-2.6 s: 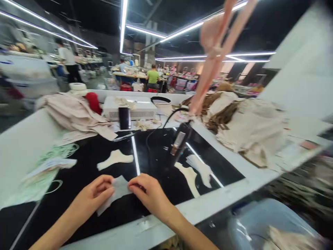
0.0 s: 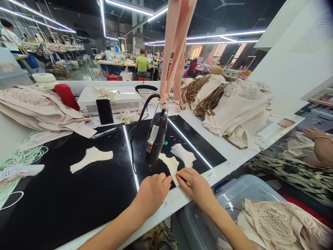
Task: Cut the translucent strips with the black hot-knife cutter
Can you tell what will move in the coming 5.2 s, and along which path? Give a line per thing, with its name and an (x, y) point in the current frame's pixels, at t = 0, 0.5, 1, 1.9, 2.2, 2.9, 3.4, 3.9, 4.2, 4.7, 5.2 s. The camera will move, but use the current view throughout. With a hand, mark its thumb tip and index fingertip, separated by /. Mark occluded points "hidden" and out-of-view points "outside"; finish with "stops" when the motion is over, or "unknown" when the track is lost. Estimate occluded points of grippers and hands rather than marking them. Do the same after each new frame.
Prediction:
translucent strip: hidden (172, 166) (171, 142) (164, 189) (153, 201) (135, 206) (128, 205) (116, 206) (106, 211) (103, 220) (121, 196)
left hand: (167, 184)/(168, 184) (168, 186)/(173, 177) (165, 183)/(171, 175) (159, 176)/(164, 188) (157, 193)/(156, 193) (139, 195)/(138, 197) (125, 190)/(122, 194) (111, 192)/(110, 194) (108, 194)/(107, 198) (107, 195)/(109, 202) (115, 195)/(121, 193)
right hand: (178, 175)/(175, 179) (180, 170)/(180, 173) (186, 137)/(186, 141) (175, 183)/(171, 193) (163, 187)/(159, 191) (144, 200)/(143, 204) (145, 199)/(145, 204) (136, 206)/(137, 213) (126, 225)/(125, 236) (119, 209)/(120, 213) (132, 188)/(130, 191)

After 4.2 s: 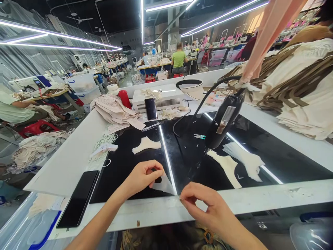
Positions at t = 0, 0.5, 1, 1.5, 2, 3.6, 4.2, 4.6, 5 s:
translucent strip: (164, 185) (163, 190) (171, 179) (170, 174) (172, 171) (170, 167) stops
translucent strip: hidden hidden hidden hidden (232, 147) (187, 183) (173, 178) (178, 175) (181, 174)
left hand: (165, 172)/(163, 175) (168, 171)/(167, 178) (167, 176)/(172, 176) (161, 173)/(165, 168) (164, 176)/(167, 172) unknown
right hand: (183, 200)/(183, 209) (175, 186)/(175, 191) (181, 175)/(178, 177) (224, 163)/(219, 163) (232, 153)/(230, 156) (187, 177)/(182, 174) (175, 175)/(172, 168) (189, 176)/(191, 182) (193, 173)/(199, 184)

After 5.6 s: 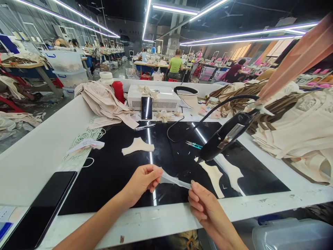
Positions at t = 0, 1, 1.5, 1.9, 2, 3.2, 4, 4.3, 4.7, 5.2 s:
translucent strip: (172, 180) (178, 193) (181, 202) (178, 205) (173, 207) (160, 173) (161, 176) (160, 175) (160, 175) (159, 169)
right hand: (192, 180)/(197, 198) (195, 191)/(175, 192) (187, 194)/(181, 193) (188, 191)/(182, 193) (187, 188)/(183, 194) (169, 175)/(163, 173) (167, 176)/(163, 173) stops

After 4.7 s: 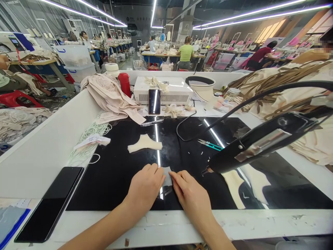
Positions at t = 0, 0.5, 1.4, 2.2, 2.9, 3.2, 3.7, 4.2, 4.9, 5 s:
black hot-knife cutter: (265, 142) (265, 142) (265, 142) (263, 141) (225, 147) (221, 148) (222, 146) (217, 147) (211, 147) (211, 147)
translucent strip: (166, 177) (166, 169) (166, 169) (182, 189) stops
translucent strip: (166, 176) (166, 169) (166, 169) (182, 189) stops
left hand: (161, 174)/(159, 179) (168, 182)/(171, 179) (168, 182)/(170, 179) (178, 194)/(175, 191) (178, 194)/(176, 189) stops
right hand: (175, 178)/(170, 173) (175, 179)/(169, 173) (175, 179)/(169, 172) (247, 157)/(247, 137) (202, 162)/(202, 142) (198, 159)/(203, 143) (198, 154)/(205, 142) (196, 155)/(203, 141) (189, 153)/(196, 141) (189, 152)/(195, 141)

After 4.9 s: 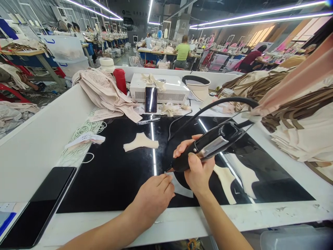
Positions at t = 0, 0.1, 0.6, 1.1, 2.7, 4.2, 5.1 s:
black hot-knife cutter: (208, 146) (208, 146) (255, 163) (256, 172) (229, 165) (190, 156) (224, 162)
translucent strip: (178, 187) (179, 187) (178, 186) (178, 185) (171, 180) (157, 188) (165, 188)
translucent strip: (178, 187) (179, 187) (178, 186) (178, 185) (171, 180) (157, 188) (165, 188)
left hand: (174, 190)/(171, 186) (174, 191)/(172, 186) (174, 194)/(175, 187) (174, 192)/(175, 186) (166, 178)/(168, 165) (143, 173)/(149, 174) (151, 195)/(153, 200)
right hand: (187, 152)/(193, 140) (186, 151)/(192, 140) (231, 170)/(231, 153) (232, 176)/(234, 160) (210, 189)/(226, 173) (163, 164)/(173, 150) (196, 171)/(206, 154)

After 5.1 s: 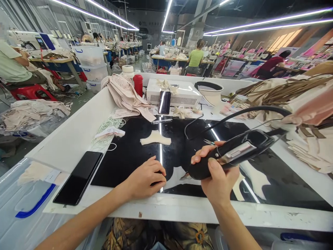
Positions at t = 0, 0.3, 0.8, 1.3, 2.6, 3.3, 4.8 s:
black hot-knife cutter: (233, 154) (234, 152) (222, 149) (217, 148) (230, 155) (230, 145) (221, 153)
left hand: (164, 181)/(166, 186) (171, 179)/(180, 175) (171, 191)/(183, 172) (172, 196)/(180, 171) (171, 190)/(173, 179) (176, 178)/(179, 166) (177, 194)/(181, 169)
right hand: (208, 156)/(217, 145) (208, 154)/(217, 143) (199, 152)/(208, 141) (195, 151)/(204, 140) (206, 160)/(213, 146) (204, 149)/(215, 139) (199, 154)/(209, 145)

